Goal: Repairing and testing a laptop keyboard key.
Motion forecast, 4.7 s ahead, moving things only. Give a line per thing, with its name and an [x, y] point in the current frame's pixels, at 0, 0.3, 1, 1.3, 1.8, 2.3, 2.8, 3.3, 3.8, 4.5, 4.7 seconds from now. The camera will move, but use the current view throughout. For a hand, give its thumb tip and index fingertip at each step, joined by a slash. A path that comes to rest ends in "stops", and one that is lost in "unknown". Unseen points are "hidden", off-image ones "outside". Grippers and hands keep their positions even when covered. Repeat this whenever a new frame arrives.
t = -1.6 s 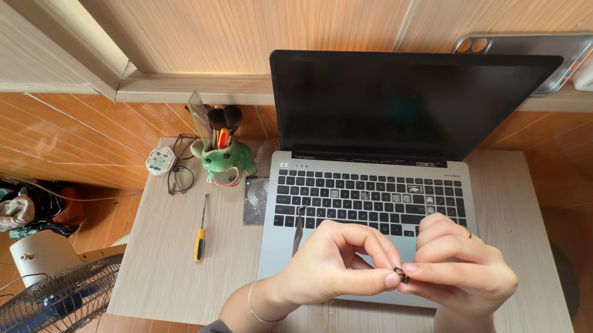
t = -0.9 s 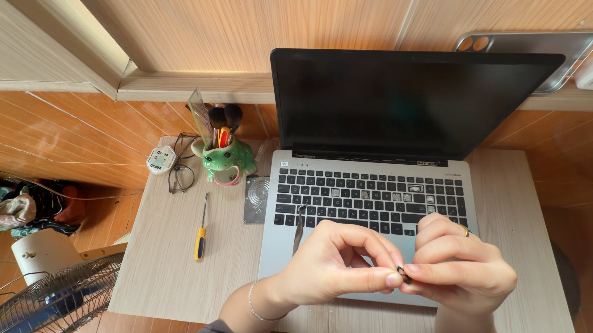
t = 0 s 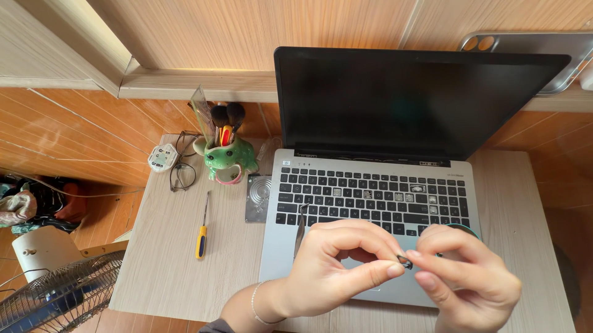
black plastic key hinge clip: [405, 263] [406, 261] [416, 266] [431, 273] [421, 277] [418, 281] [413, 281] [409, 269] [415, 273] [417, 273] [413, 267]
left hand: [394, 269]/[392, 266] [397, 269]/[396, 265] [407, 278]/[408, 269] [397, 272]/[405, 264] [403, 281]/[409, 274] [403, 288]/[400, 284] [403, 289]/[389, 284] [403, 277]/[387, 270] [401, 277]/[401, 275] [401, 287]/[406, 272] [398, 273]/[404, 264]
right hand: [412, 283]/[416, 261] [421, 273]/[419, 258] [418, 270]/[426, 262] [439, 276]/[439, 278] [427, 281]/[431, 282] [424, 286]/[430, 285] [419, 290]/[425, 286] [410, 276]/[422, 276] [422, 279]/[433, 286] [422, 280]/[427, 291] [422, 275]/[420, 283]

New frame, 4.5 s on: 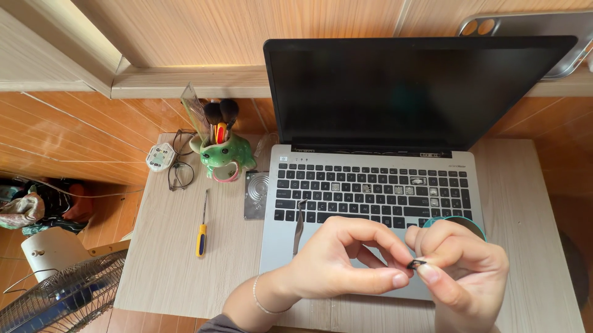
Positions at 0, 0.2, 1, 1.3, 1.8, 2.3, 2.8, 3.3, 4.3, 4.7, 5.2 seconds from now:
black plastic key hinge clip: [416, 265] [412, 259] [407, 257] [410, 257] [389, 242] [342, 233] [336, 231] stops
yellow and blue screwdriver: [202, 228] [202, 228] [202, 228] [202, 228] [202, 228] [202, 228] [201, 211] [292, 245] [303, 242] [308, 242] [310, 245]
left hand: [399, 279]/[405, 264] [396, 265]/[402, 256] [395, 260]/[398, 259] [394, 261]/[404, 255] [380, 246]/[381, 239] [235, 218]/[233, 213] [212, 211]/[199, 203] [296, 260]/[299, 248] [306, 266]/[315, 244] [304, 268]/[315, 244] [306, 271]/[317, 244]
right hand: [422, 272]/[428, 283] [422, 267]/[420, 275] [418, 262]/[420, 268] [418, 259]/[418, 260] [396, 251]/[400, 237] [345, 239]/[347, 235] [339, 238]/[342, 235] stops

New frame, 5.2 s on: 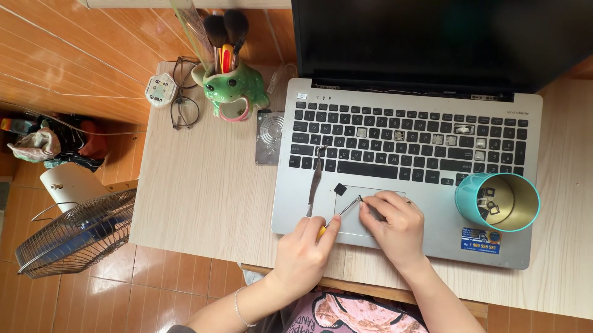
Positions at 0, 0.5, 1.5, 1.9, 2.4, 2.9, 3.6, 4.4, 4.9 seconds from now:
black plastic key hinge clip: [360, 198] [359, 198] [447, 282] [462, 266] [445, 268] [447, 287] [454, 286] [451, 284] [451, 270]
yellow and blue screwdriver: [330, 223] [328, 223] [231, 199] stops
left hand: [322, 243]/[336, 215] [321, 240]/[334, 219] [401, 295]/[416, 281] [453, 293]/[446, 276] [439, 284]/[423, 277] [441, 305]/[425, 293] [450, 310]/[423, 295] [445, 300]/[425, 284] [444, 282]/[421, 271]
right hand: [363, 206]/[367, 201] [363, 206]/[367, 201] [456, 294]/[463, 292] [463, 271]/[464, 270] [463, 280]/[454, 262] [462, 293]/[456, 285] [459, 295]/[475, 289] [465, 292]/[465, 289] [452, 288]/[461, 279]

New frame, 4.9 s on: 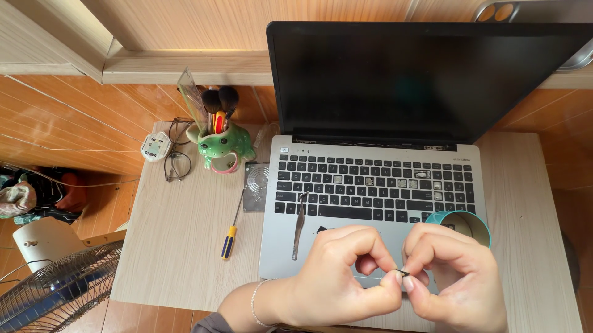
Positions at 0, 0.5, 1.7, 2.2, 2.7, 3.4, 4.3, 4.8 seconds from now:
black plastic key hinge clip: [403, 273] [400, 261] [402, 275] [396, 263] [403, 262] [400, 275] [397, 259] [396, 260]
left hand: [396, 279]/[380, 273] [400, 270]/[381, 263] [396, 283]/[381, 275] [396, 275]/[377, 267] [398, 274]/[388, 269] [393, 283]/[376, 275] [392, 269]/[379, 265] [389, 269]/[379, 265]
right hand: [408, 291]/[413, 282] [394, 269]/[411, 266] [411, 286]/[411, 277] [400, 272]/[404, 263] [407, 259]/[416, 247] [409, 284]/[408, 267] [408, 258]/[406, 254] [405, 261]/[398, 259]

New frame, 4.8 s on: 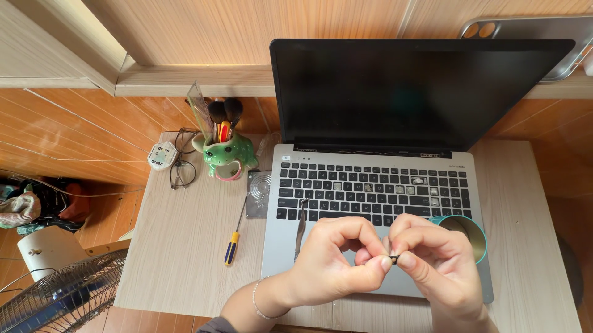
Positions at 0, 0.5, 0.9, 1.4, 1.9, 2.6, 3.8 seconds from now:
black plastic key hinge clip: [394, 259] [389, 258] [394, 259] [401, 259] [405, 265] [397, 249] [384, 210]
left hand: [388, 266]/[378, 263] [383, 263]/[372, 262] [387, 264]/[375, 263] [395, 267]/[380, 261] [391, 268]/[394, 264] [387, 255]/[382, 254] [379, 217]/[373, 215]
right hand: [403, 261]/[396, 259] [414, 259]/[399, 258] [403, 271]/[400, 266] [402, 265]/[413, 261] [412, 270]/[419, 270] [411, 264]/[404, 255] [392, 216]/[390, 204]

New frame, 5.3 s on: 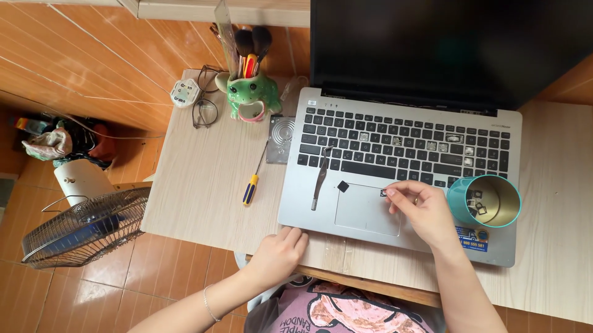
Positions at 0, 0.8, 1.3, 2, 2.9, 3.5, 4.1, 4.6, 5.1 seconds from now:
black plastic key hinge clip: [384, 192] [368, 194] [352, 183] hidden [382, 187] [431, 175] [433, 174] [431, 176] [429, 179]
black square keycap: [343, 186] [343, 186] [343, 186] [348, 183] [454, 151] [438, 179] [446, 183] [462, 178] [460, 178]
left hand: [296, 253]/[300, 238] [356, 212]/[351, 212] [335, 192]/[336, 191] [340, 182]/[345, 176] [375, 187]/[372, 185] [425, 179]/[421, 175] [428, 179]/[424, 178] [420, 176]/[411, 179] [420, 177]/[416, 175]
right hand: [390, 193]/[385, 190] [376, 192]/[370, 191] [359, 187]/[354, 183] [347, 191]/[354, 183] [462, 148]/[460, 134] [429, 194]/[449, 168] [449, 199]/[441, 172] [473, 197]/[455, 167] [473, 195]/[453, 167]

